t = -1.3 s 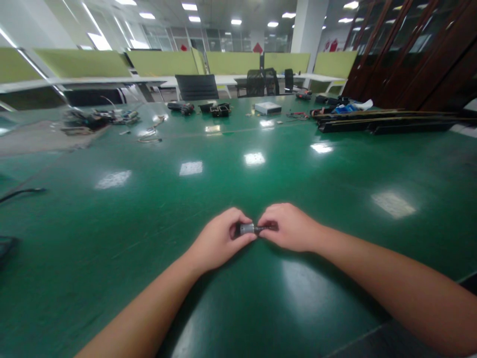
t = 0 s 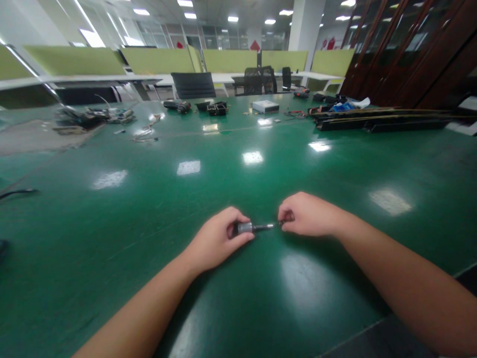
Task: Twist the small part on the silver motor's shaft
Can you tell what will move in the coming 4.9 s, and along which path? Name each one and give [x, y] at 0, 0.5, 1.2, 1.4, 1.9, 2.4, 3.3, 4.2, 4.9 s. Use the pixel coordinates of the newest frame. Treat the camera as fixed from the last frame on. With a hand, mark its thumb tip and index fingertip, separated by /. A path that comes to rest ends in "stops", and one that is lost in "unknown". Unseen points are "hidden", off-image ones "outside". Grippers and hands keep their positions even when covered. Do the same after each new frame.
small dark shaft nut: [282, 223] [273, 224] [258, 229] [258, 229] [256, 227] [256, 227] [270, 227] [255, 227] [255, 226]
right hand: [285, 228]/[280, 228] [275, 230]/[272, 229] [261, 233]/[255, 231] [261, 234]/[255, 232] [257, 232]/[254, 230] [258, 232]/[254, 231] [274, 232]/[271, 231] [257, 231]/[253, 229] [257, 231]/[254, 230]

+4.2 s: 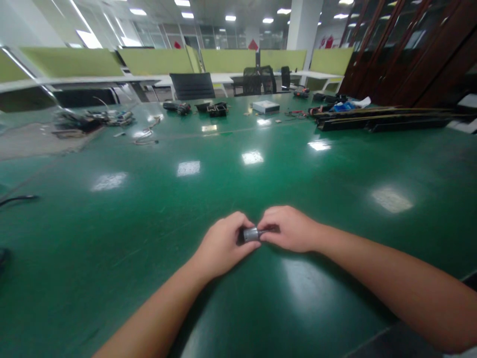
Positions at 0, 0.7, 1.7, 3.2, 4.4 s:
small dark shaft nut: [262, 233] [262, 232] [265, 232] [283, 230] [264, 234]
right hand: [264, 237]/[260, 235] [265, 237]/[261, 236] [269, 237]/[265, 234] [286, 235]/[282, 233] [268, 238]/[261, 236]

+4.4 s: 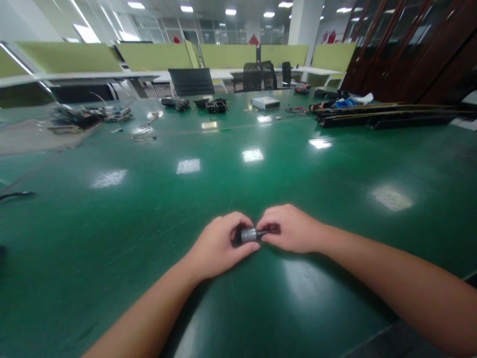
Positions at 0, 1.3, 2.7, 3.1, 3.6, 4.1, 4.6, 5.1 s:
small dark shaft nut: [261, 233] [266, 232] [274, 232] [261, 232] stops
right hand: [265, 237]/[258, 235] [270, 238]/[267, 236] [274, 240]/[272, 236] [267, 238]/[259, 234] stops

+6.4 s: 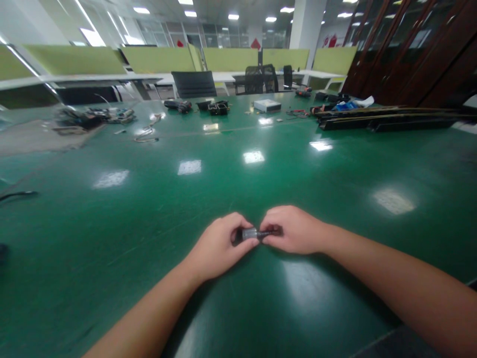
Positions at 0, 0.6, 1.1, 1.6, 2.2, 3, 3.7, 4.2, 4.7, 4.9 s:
small dark shaft nut: [263, 234] [271, 234] [286, 231] [272, 234] [264, 233] [261, 234] [264, 234] [274, 233] [280, 230] [275, 232]
right hand: [266, 240]/[263, 237] [275, 239]/[274, 237] [289, 237]/[287, 236] [274, 241]/[272, 238] [269, 239]/[259, 235] [263, 240]/[259, 236] [268, 239]/[264, 238] [276, 238]/[274, 236] [283, 235]/[280, 234] [277, 238]/[274, 236]

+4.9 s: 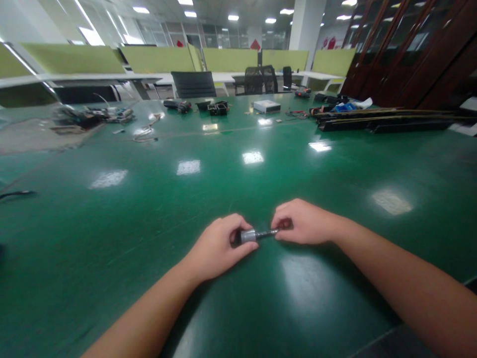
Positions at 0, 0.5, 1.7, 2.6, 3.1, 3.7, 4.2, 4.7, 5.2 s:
small dark shaft nut: [275, 232] [263, 234] [263, 235] [266, 234] [277, 233] [278, 232] [261, 235] stops
right hand: [277, 238]/[274, 236] [268, 239]/[259, 236] [267, 240]/[261, 237] [270, 240]/[267, 237] [280, 237]/[279, 236] [281, 238]/[278, 236] [262, 240]/[260, 237] stops

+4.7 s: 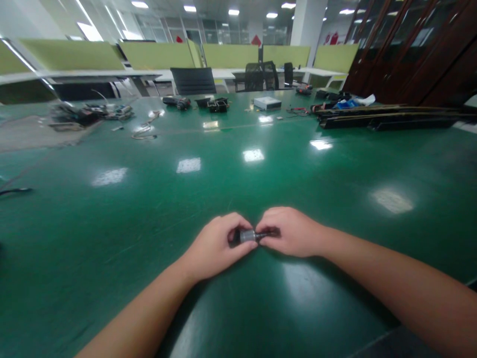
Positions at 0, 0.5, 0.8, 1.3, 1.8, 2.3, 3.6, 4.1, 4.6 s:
small dark shaft nut: [259, 235] [260, 236] [262, 235] [265, 236] [276, 234] [276, 233] [259, 235] [262, 235] [268, 236]
right hand: [263, 241]/[258, 238] [263, 241]/[259, 238] [265, 241]/[260, 239] [269, 241]/[266, 239] [279, 238]/[277, 236] [278, 240]/[276, 237] [262, 241]/[258, 239] [266, 241]/[261, 240] [271, 241]/[268, 238]

